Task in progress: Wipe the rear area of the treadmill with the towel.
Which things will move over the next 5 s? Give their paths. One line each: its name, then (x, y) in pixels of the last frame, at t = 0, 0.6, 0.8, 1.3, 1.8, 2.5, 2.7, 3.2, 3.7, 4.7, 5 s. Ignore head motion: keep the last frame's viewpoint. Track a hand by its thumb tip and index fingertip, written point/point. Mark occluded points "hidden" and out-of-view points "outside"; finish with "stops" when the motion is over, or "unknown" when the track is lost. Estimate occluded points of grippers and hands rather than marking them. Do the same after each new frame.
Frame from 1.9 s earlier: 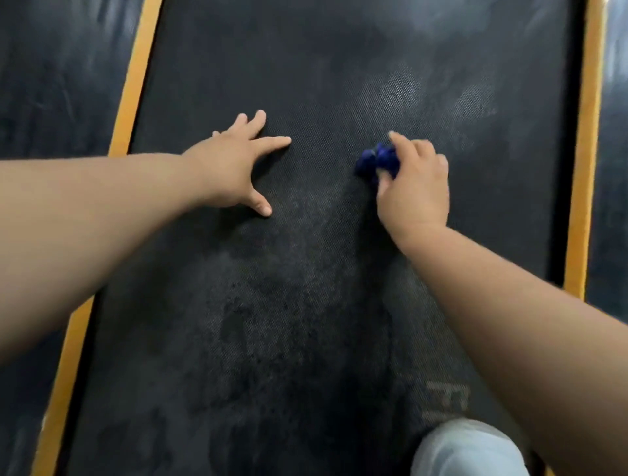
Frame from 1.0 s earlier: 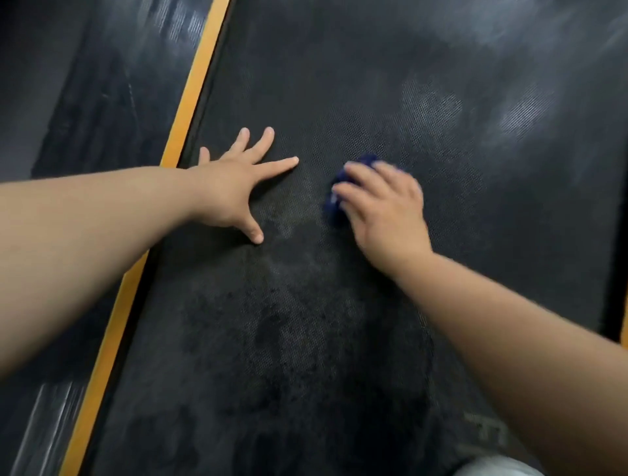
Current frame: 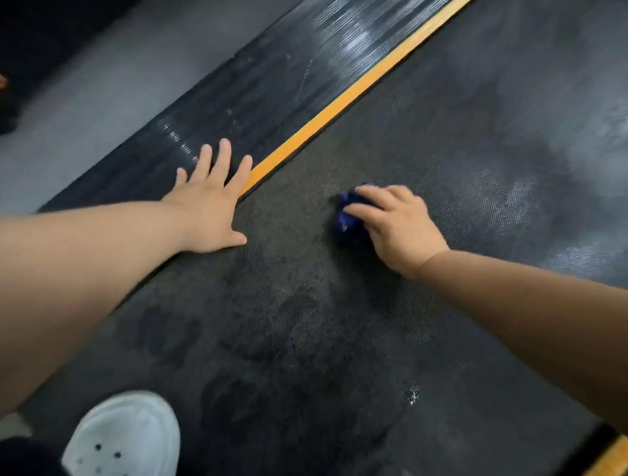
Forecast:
blue towel: (355, 210) (351, 180) (312, 225) (302, 201) (317, 151) (350, 131) (259, 204) (253, 206) (252, 215) (251, 226) (263, 200)
left hand: (249, 237)/(245, 151) (223, 197)/(248, 147) (223, 195)/(246, 146) (221, 199)/(252, 145) (212, 203)/(253, 143) (205, 204)/(257, 144) (206, 205)/(257, 140) (207, 210)/(237, 148) (140, 252)/(209, 181) (168, 249)/(206, 189) (154, 266)/(186, 205)
right hand: (368, 221)/(352, 207) (359, 196)/(351, 180) (327, 236)/(314, 218) (306, 209)/(307, 194) (320, 158)/(323, 140) (348, 136)/(357, 114) (263, 221)/(259, 197) (254, 221)/(247, 198) (265, 227)/(258, 202) (250, 245)/(247, 202) (269, 223)/(272, 185)

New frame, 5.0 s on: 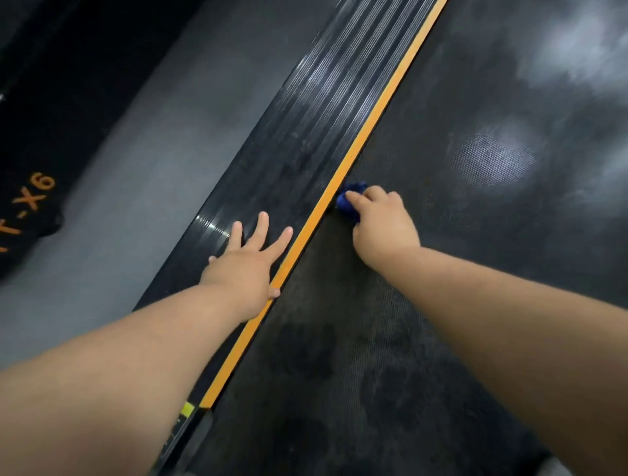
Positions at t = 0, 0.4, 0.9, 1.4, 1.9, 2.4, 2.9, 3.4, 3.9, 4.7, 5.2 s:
blue towel: (349, 198) (359, 197) (353, 197) (387, 222) (397, 273) (461, 269) (452, 277) (440, 228) (472, 267) (525, 372) (534, 354)
left hand: (274, 288)/(287, 223) (273, 290)/(290, 225) (275, 290)/(291, 224) (273, 289)/(291, 223) (336, 306)/(356, 235) (446, 299)/(451, 278) (437, 284)/(460, 267) (438, 241)/(446, 217) (472, 270)/(494, 254) (521, 375)/(559, 361) (534, 353)/(565, 333)
right hand: (363, 216)/(353, 183) (373, 219)/(367, 187) (357, 223)/(354, 191) (399, 248)/(396, 210) (404, 301)/(397, 261) (502, 322)/(505, 289) (507, 324)/(505, 291) (551, 323)/(541, 289) (614, 332)/(614, 302) (626, 340)/(613, 312) outside/(620, 320)

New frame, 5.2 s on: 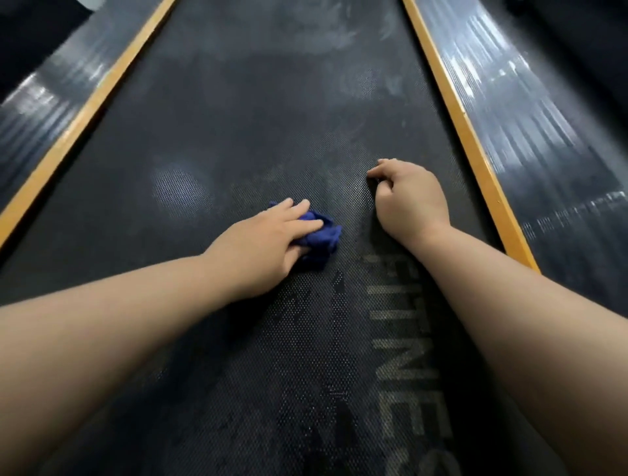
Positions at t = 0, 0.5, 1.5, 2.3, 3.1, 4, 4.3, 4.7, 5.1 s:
blue towel: (314, 235) (278, 203) (312, 226) (333, 193) (336, 246) (393, 228) (390, 189) (432, 269) (459, 248)
left hand: (307, 231)/(323, 198) (228, 206)/(231, 173) (278, 229)/(260, 180) (274, 235)/(262, 183) (299, 265)/(289, 187) (345, 284)/(338, 189) (342, 285)/(339, 190) (357, 272)/(335, 189) (468, 275)/(485, 252)
right hand: (387, 175)/(369, 167) (264, 225)/(270, 191) (290, 245)/(300, 237) (329, 197)/(328, 191) (340, 262)/(328, 236) (397, 241)/(395, 201) (400, 193)/(391, 175) (469, 227)/(463, 189) (536, 244)/(528, 207)

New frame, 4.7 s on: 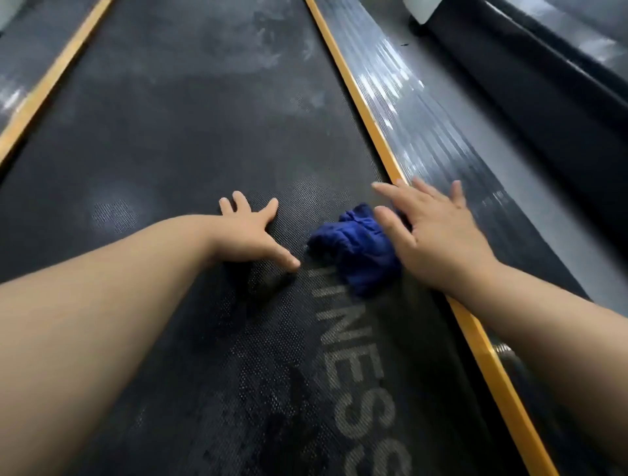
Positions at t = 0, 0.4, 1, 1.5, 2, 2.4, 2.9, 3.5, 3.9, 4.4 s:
blue towel: (357, 248) (380, 231) (350, 224) (351, 221) (385, 191) (376, 181) (376, 192) (407, 256) (392, 264) (401, 255)
left hand: (299, 262)/(273, 193) (388, 251)/(400, 231) (370, 242)/(371, 217) (359, 228)/(363, 219) (398, 203)/(397, 199) (381, 191)/(385, 179) (382, 197)/(388, 186) (408, 269)/(422, 255) (388, 278)/(408, 260) (406, 271)/(419, 251)
right hand: (377, 210)/(373, 181) (433, 220)/(426, 192) (432, 220)/(426, 192) (432, 220)/(427, 191) (432, 219)/(425, 192) (434, 219)/(427, 190) (433, 220)/(426, 192) (434, 218)/(424, 194) (473, 284)/(451, 259) (473, 278)/(450, 254)

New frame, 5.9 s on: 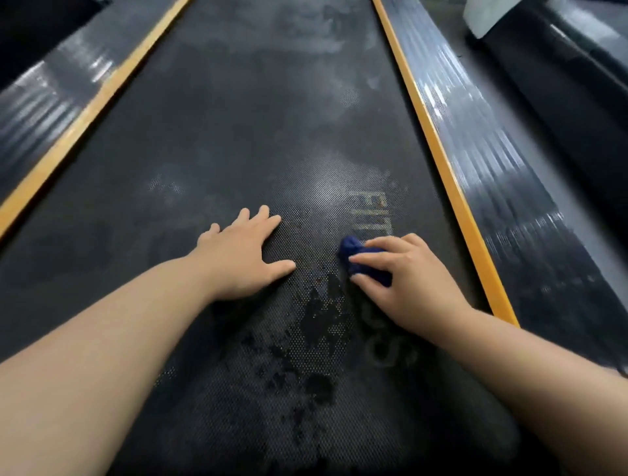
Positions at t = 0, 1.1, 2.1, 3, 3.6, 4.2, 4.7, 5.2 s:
blue towel: (364, 259) (323, 287) (288, 227) (253, 271) (261, 197) (203, 242) (168, 269) (198, 240)
left hand: (296, 259)/(281, 208) (282, 275)/(272, 223) (261, 293)/(241, 214) (214, 282)/(212, 210) (208, 281)/(204, 217) (187, 284)/(169, 217) (170, 285)/(152, 217) (186, 261)/(149, 181)
right hand: (351, 276)/(348, 261) (321, 305)/(312, 294) (287, 236)/(279, 206) (262, 276)/(246, 262) (262, 199)/(249, 188) (207, 248)/(187, 234) (175, 275)/(155, 261) (239, 194)/(210, 174)

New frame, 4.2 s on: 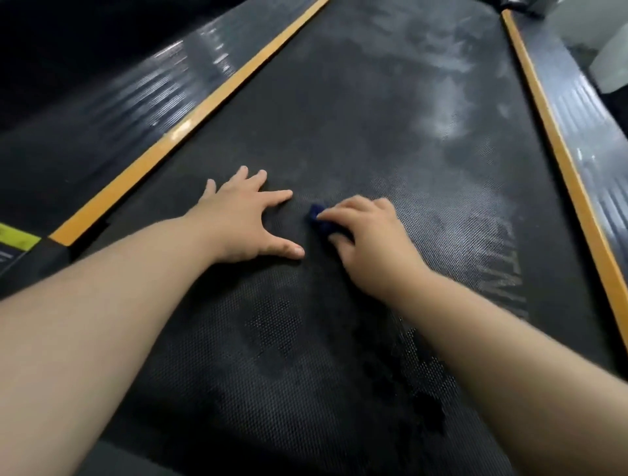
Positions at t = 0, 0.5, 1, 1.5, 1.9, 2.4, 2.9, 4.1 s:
blue towel: (327, 220) (295, 236) (326, 217) (308, 174) (312, 154) (353, 161) (358, 167) (257, 176)
left hand: (307, 256)/(295, 188) (288, 252)/(279, 183) (316, 233)/(293, 149) (323, 183)/(317, 174) (323, 162)/(323, 151) (348, 156)/(349, 148) (360, 170)/(362, 162) (261, 181)/(266, 174)
right hand: (328, 227)/(312, 208) (297, 244)/(282, 225) (377, 183)/(355, 157) (399, 207)/(388, 190) (396, 210)/(386, 194) (393, 193)/(379, 182) stops

